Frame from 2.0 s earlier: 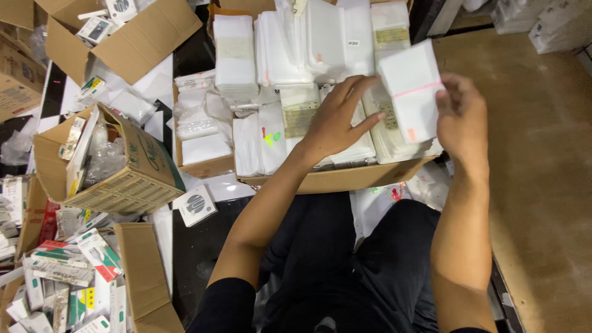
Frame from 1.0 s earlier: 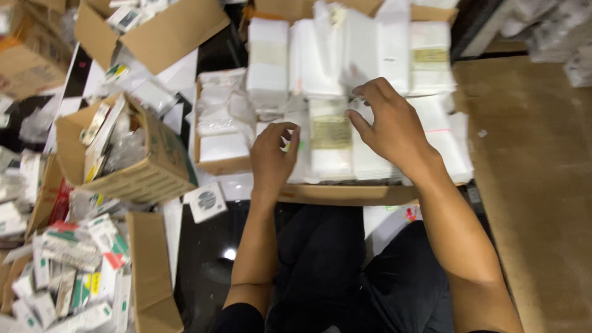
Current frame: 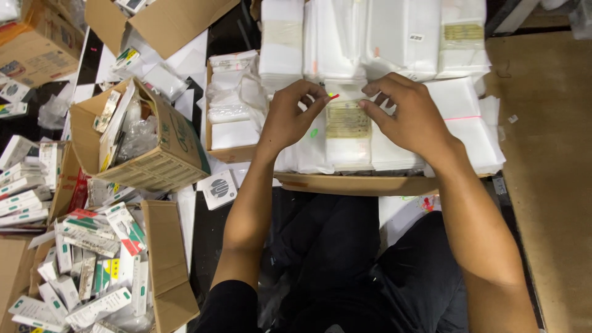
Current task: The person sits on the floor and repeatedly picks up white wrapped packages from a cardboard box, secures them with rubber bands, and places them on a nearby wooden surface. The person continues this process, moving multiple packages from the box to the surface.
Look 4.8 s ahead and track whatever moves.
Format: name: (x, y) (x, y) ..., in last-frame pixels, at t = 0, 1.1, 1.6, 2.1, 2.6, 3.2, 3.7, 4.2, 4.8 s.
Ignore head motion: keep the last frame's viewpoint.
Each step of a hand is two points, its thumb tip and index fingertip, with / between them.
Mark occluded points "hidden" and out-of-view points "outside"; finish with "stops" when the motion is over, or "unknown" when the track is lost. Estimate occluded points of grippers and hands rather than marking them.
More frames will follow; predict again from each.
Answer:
white bag stack with yellow band: (389, 30) (389, 30) (389, 30) (389, 30) (389, 30) (389, 30) (389, 30) (389, 30) (384, 7)
yellow rubber band: (330, 95) (363, 82) (366, 84) (364, 86) (359, 90) (362, 93) (380, 93) (389, 109) (394, 39)
red rubber band: (336, 96) hidden hidden hidden hidden hidden (360, 82) stops
left hand: (325, 101)/(326, 98) (355, 89)/(357, 89) (361, 95)/(360, 90) (353, 97)/(361, 87) (353, 90)/(356, 90) (355, 92)/(358, 94) (354, 107)/(355, 117) (365, 101)/(360, 117) (376, 10)/(356, 17)
right hand: (366, 105)/(365, 94) (362, 90)/(361, 80) (364, 93)/(365, 87) (361, 95)/(364, 90) (359, 98)/(362, 93) (365, 96)/(367, 96) (415, 67)/(421, 67) (397, 110)/(398, 112) (403, 76)/(388, 45)

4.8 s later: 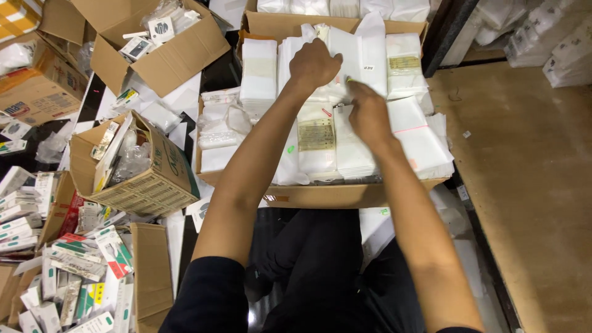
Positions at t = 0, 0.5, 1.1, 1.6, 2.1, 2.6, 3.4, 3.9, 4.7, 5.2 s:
white bag stack with yellow band: (343, 56) (355, 53) (350, 73) (337, 102) (340, 103) (370, 105) (381, 96) (313, 90) (341, 110) (337, 105)
yellow rubber band: (349, 80) (353, 86) hidden hidden (378, 96) (383, 79) (345, 129) (311, 95) (340, 123) (338, 118)
left hand: (337, 58)/(322, 63) (354, 56)/(336, 54) (346, 83)/(330, 65) (339, 108)/(326, 89) (339, 122)/(323, 94) (345, 116)/(383, 111) (348, 129)/(335, 137) (316, 110)/(296, 96) (339, 115)/(328, 91) (334, 113)/(314, 79)
right hand: (362, 109)/(346, 85) (361, 110)/(351, 88) (375, 78)/(366, 81) (363, 99)/(357, 107) (390, 109)/(371, 94) (386, 131)/(385, 72) (373, 132)/(389, 71) (375, 96)/(395, 77) (350, 123)/(352, 113) (342, 128)/(358, 101)

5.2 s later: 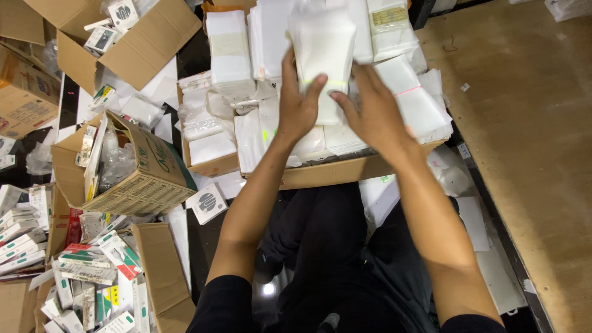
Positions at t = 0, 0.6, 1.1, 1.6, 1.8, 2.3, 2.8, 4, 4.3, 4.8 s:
white bag stack with yellow band: (326, 69) (349, 111) stops
yellow rubber band: (328, 84) (351, 112) (341, 108) stops
red rubber band: hidden (301, 94) (301, 94) (306, 98) (306, 98) (323, 92) (332, 95) (349, 120) (349, 117) (341, 105)
left hand: (323, 79)/(296, 44) (367, 124)/(332, 97) (297, 97)/(303, 86) (296, 99)/(304, 95) (298, 97)/(300, 95) (321, 97)/(325, 93) (324, 94)/(325, 92) (342, 124)/(347, 123) (343, 115)/(342, 119) (332, 102)/(328, 104)
right hand: (333, 94)/(348, 62) (390, 147)/(393, 109) (387, 142)/(383, 99) (337, 151)/(333, 130) (340, 150)/(336, 126) (325, 96)/(322, 89) (336, 93)/(337, 94) (351, 119)/(354, 119) (351, 116)/(352, 124) (360, 130)/(367, 139)

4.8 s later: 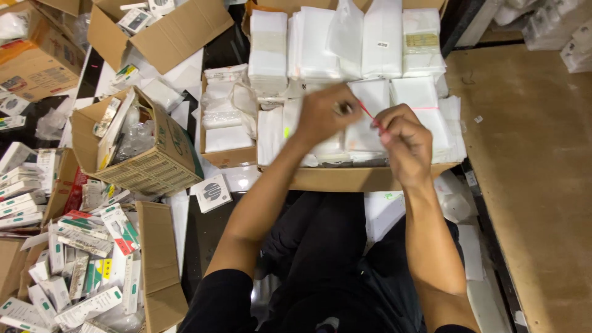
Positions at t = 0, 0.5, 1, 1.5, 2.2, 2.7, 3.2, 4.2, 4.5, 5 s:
white bag stack with red band: (318, 43) (322, 40) (322, 42) (307, 38) (334, 77) (342, 75) (363, 86) (387, 92) (385, 90) (375, 70)
red rubber band: (367, 112) (335, 34) (340, 49) (352, 49) (363, 57) (373, 65) (367, 67) (371, 84) (360, 90) (369, 92)
left hand: (357, 109)/(354, 110) (314, 40)/(295, 30) (318, 24)/(298, 19) (306, 30)/(296, 15) (327, 84)/(322, 55) (333, 100)/(305, 56) (347, 98)/(381, 91) (339, 100)/(347, 106) (334, 98)/(348, 104) (354, 97)/(343, 93)
right hand: (381, 138)/(387, 148) (366, 57)/(333, 37) (357, 63)/(339, 50) (361, 58)/(351, 52) (347, 77)/(346, 72) (394, 82)/(364, 60) (369, 89)/(374, 55) (389, 115)/(398, 76) (396, 111)/(403, 83) (403, 87)/(432, 62)

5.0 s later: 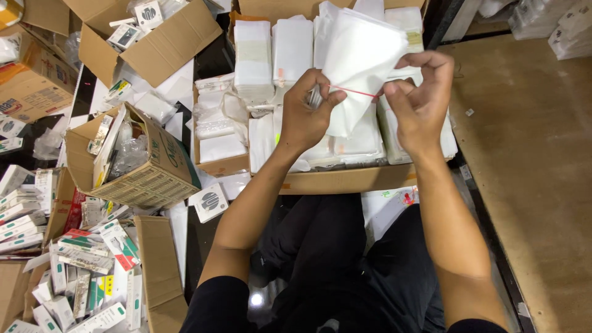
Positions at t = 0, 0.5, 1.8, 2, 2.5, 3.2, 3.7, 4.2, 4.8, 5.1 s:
white bag stack with red band: (359, 69) (373, 57) (403, 108) stops
red rubber band: (355, 92) (374, 50) (401, 105) stops
green rubber band: (292, 135) (292, 135) (292, 135) (292, 135) (277, 133) (358, 111) (383, 109) (335, 92) (351, 74) (343, 74)
left hand: (341, 97)/(329, 94) (359, 64)/(338, 22) (334, 129)/(333, 109) (283, 134)/(280, 127) (283, 127)/(282, 127) (352, 107)/(355, 111) (344, 131)/(342, 135) (314, 95)/(316, 87) (298, 68)/(295, 42) (294, 56)/(284, 46)
right hand: (388, 85)/(415, 57) (382, 70)/(387, 39) (427, 104)/(429, 97) (412, 95)/(426, 81) (321, 119)/(321, 108) (362, 113)/(364, 113) (422, 89)/(429, 76) (346, 99)/(326, 84) (349, 73)/(341, 67) (337, 93)/(338, 62)

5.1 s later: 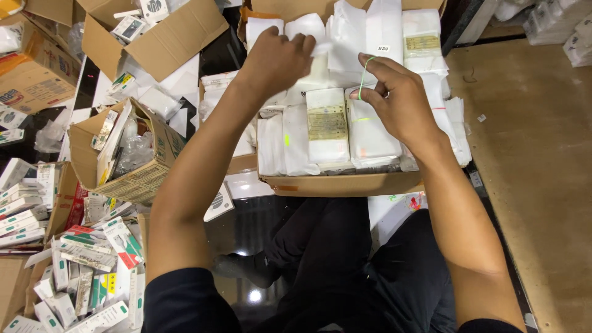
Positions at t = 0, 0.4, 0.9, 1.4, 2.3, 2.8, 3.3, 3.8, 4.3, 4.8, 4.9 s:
white bag stack with green band: (307, 39) (332, 88) (338, 73) (384, 86) (335, 87) (331, 118) stops
green rubber band: (364, 76) (360, 79) (365, 83) (403, 67) (339, 92) (333, 117) stops
loose translucent plastic bag: (348, 37) (348, 37) (348, 37) (348, 37) (348, 37) (348, 37) (348, 37) (356, 38) (389, 39) (368, 29) (350, 31)
left hand: (309, 54)/(299, 43) (336, 78)/(329, 62) (342, 88)/(329, 60) (355, 92)/(398, 99) (333, 91)/(312, 80) (338, 124)/(313, 96) (339, 75)/(330, 55) (349, 38)/(333, 43) (389, 44)/(355, 32) (350, 17)/(346, 21) (329, 26)/(327, 28)
right hand: (357, 95)/(360, 62) (352, 83)/(352, 75) (361, 83)/(359, 89) (392, 102)/(394, 47) (359, 97)/(382, 68) (351, 108)/(353, 101) (341, 132)/(341, 112) (341, 135)/(339, 112) stops

